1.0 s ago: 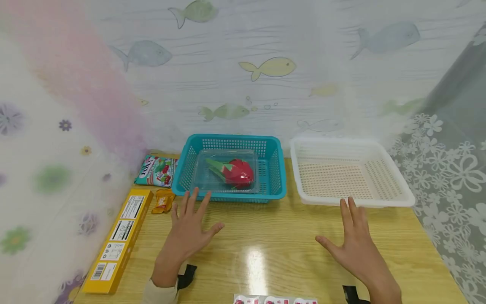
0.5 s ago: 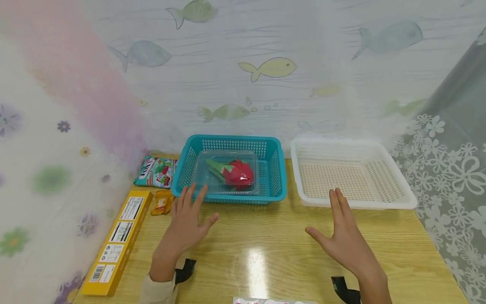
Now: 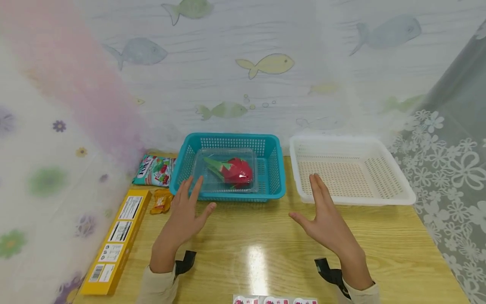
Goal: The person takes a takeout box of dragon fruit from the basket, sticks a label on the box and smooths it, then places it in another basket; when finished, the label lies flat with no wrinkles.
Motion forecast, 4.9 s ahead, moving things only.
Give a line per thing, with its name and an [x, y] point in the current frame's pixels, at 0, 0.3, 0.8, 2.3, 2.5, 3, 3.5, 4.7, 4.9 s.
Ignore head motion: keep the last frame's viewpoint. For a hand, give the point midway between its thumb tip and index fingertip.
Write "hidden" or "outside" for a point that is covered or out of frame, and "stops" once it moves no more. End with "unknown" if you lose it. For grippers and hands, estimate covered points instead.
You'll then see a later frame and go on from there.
left hand: [207, 190] [208, 185] [208, 180] [210, 170] [210, 170] unknown
right hand: [298, 192] [289, 186] [275, 172] [247, 159] [246, 161] [244, 162] [240, 168] stops

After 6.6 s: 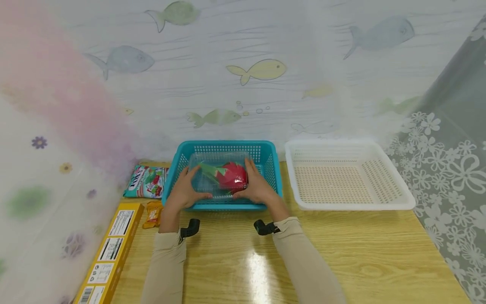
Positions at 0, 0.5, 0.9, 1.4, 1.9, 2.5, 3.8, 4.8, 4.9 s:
clear takeout box of dragon fruit: [219, 174] [221, 171] [224, 172] [233, 178] [243, 189] [256, 209] [268, 244] [271, 248] [270, 248]
left hand: [203, 179] [201, 174] [204, 175] [212, 181] [222, 193] [236, 214] [251, 258] [253, 262] [253, 262]
right hand: [237, 175] [238, 173] [242, 173] [253, 179] [265, 193] [277, 214] [290, 251] [293, 258] [292, 258]

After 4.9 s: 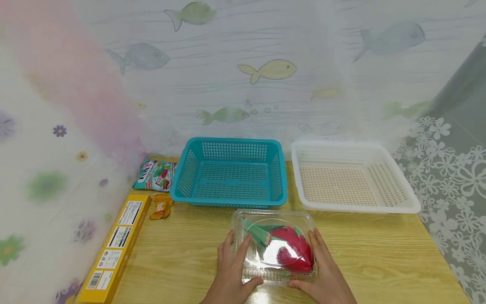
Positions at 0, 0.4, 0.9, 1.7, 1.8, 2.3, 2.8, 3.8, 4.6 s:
left hand: [256, 256] [256, 253] [257, 250] [254, 249] [253, 249] [237, 245] [217, 256] [231, 302] outside

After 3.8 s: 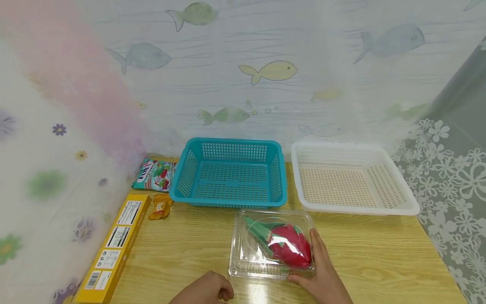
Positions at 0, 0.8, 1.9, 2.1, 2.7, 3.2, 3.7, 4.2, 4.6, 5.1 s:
white backing strip of labels: hidden hidden hidden hidden hidden [275, 300] [261, 265] [259, 257] stops
dragon fruit label sticker: hidden hidden hidden hidden hidden [253, 298] [253, 255] [257, 249] [258, 247] [256, 245]
left hand: [230, 303] outside outside outside outside [246, 287] [256, 240] [266, 232] [268, 229] [267, 226]

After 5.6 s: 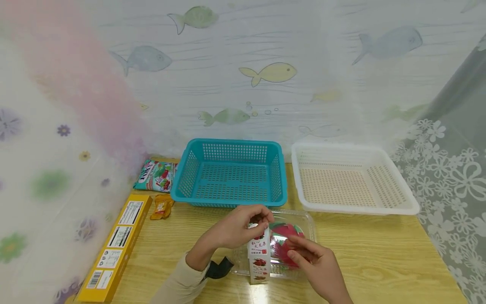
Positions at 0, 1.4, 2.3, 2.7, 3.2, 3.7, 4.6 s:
white backing strip of labels: [259, 253] [267, 254] [270, 248] [268, 249] [268, 250] stops
dragon fruit label sticker: [258, 242] [270, 234] [274, 226] [273, 227] [273, 228] stops
left hand: [269, 225] [273, 228] [270, 241] [272, 238] [271, 240] [271, 240] [274, 243]
right hand: [286, 244] [269, 246] [274, 234] [275, 229] [284, 218] [275, 214] [274, 222]

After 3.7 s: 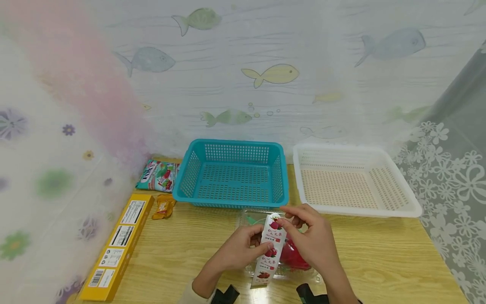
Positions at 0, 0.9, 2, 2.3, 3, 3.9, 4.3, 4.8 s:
white backing strip of labels: [270, 251] [272, 252] [272, 251] [270, 248] [267, 250] [253, 241] [225, 245] [207, 254]
dragon fruit label sticker: [273, 230] [276, 232] [271, 229] [268, 229] [267, 241] [270, 257] stops
left hand: [273, 241] [275, 244] [273, 233] [269, 230] [264, 229] [251, 223] [223, 226] [206, 231]
right hand: [276, 214] [275, 222] [272, 233] [271, 235] [269, 245] stops

